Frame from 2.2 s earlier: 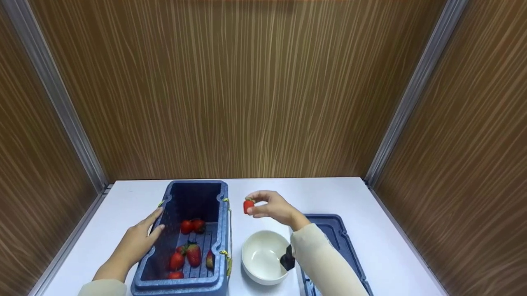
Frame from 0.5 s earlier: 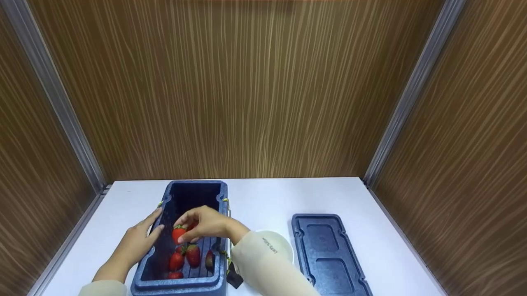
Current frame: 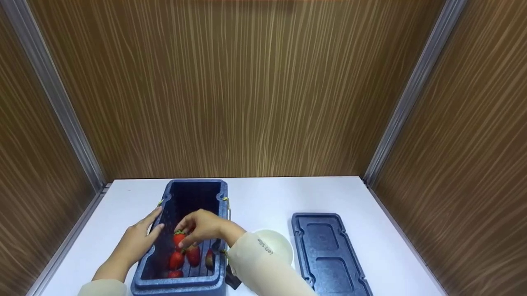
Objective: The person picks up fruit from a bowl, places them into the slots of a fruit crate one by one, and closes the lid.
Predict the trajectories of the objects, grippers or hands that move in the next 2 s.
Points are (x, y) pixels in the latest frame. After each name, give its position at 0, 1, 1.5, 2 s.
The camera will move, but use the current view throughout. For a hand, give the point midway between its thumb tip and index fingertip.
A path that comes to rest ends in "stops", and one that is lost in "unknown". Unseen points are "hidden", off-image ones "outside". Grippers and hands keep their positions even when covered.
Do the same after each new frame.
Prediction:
red strawberry: (179, 239) (191, 269) stops
left hand: (167, 212) (168, 213) (169, 212) (171, 192)
right hand: (183, 238) (180, 224) (187, 213) (209, 190)

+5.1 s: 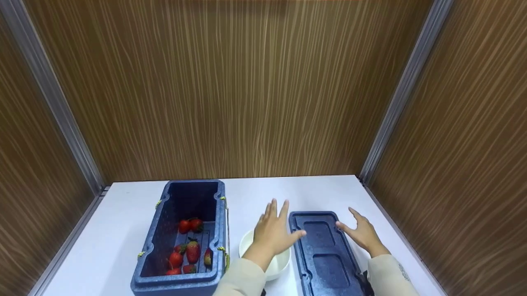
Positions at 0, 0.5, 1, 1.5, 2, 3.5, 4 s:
left hand: (301, 212) (313, 233) (325, 257) (315, 267) (316, 274) (310, 277) (314, 263)
right hand: (348, 213) (352, 226) (356, 237) (356, 250) (358, 259) (363, 267) (368, 254)

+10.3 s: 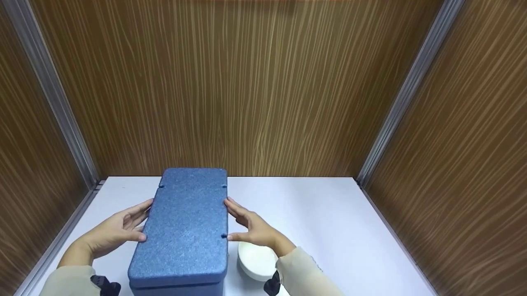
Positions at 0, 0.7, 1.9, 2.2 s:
left hand: (156, 215) (156, 215) (151, 199) (155, 193)
right hand: (230, 216) (230, 215) (236, 199) (238, 192)

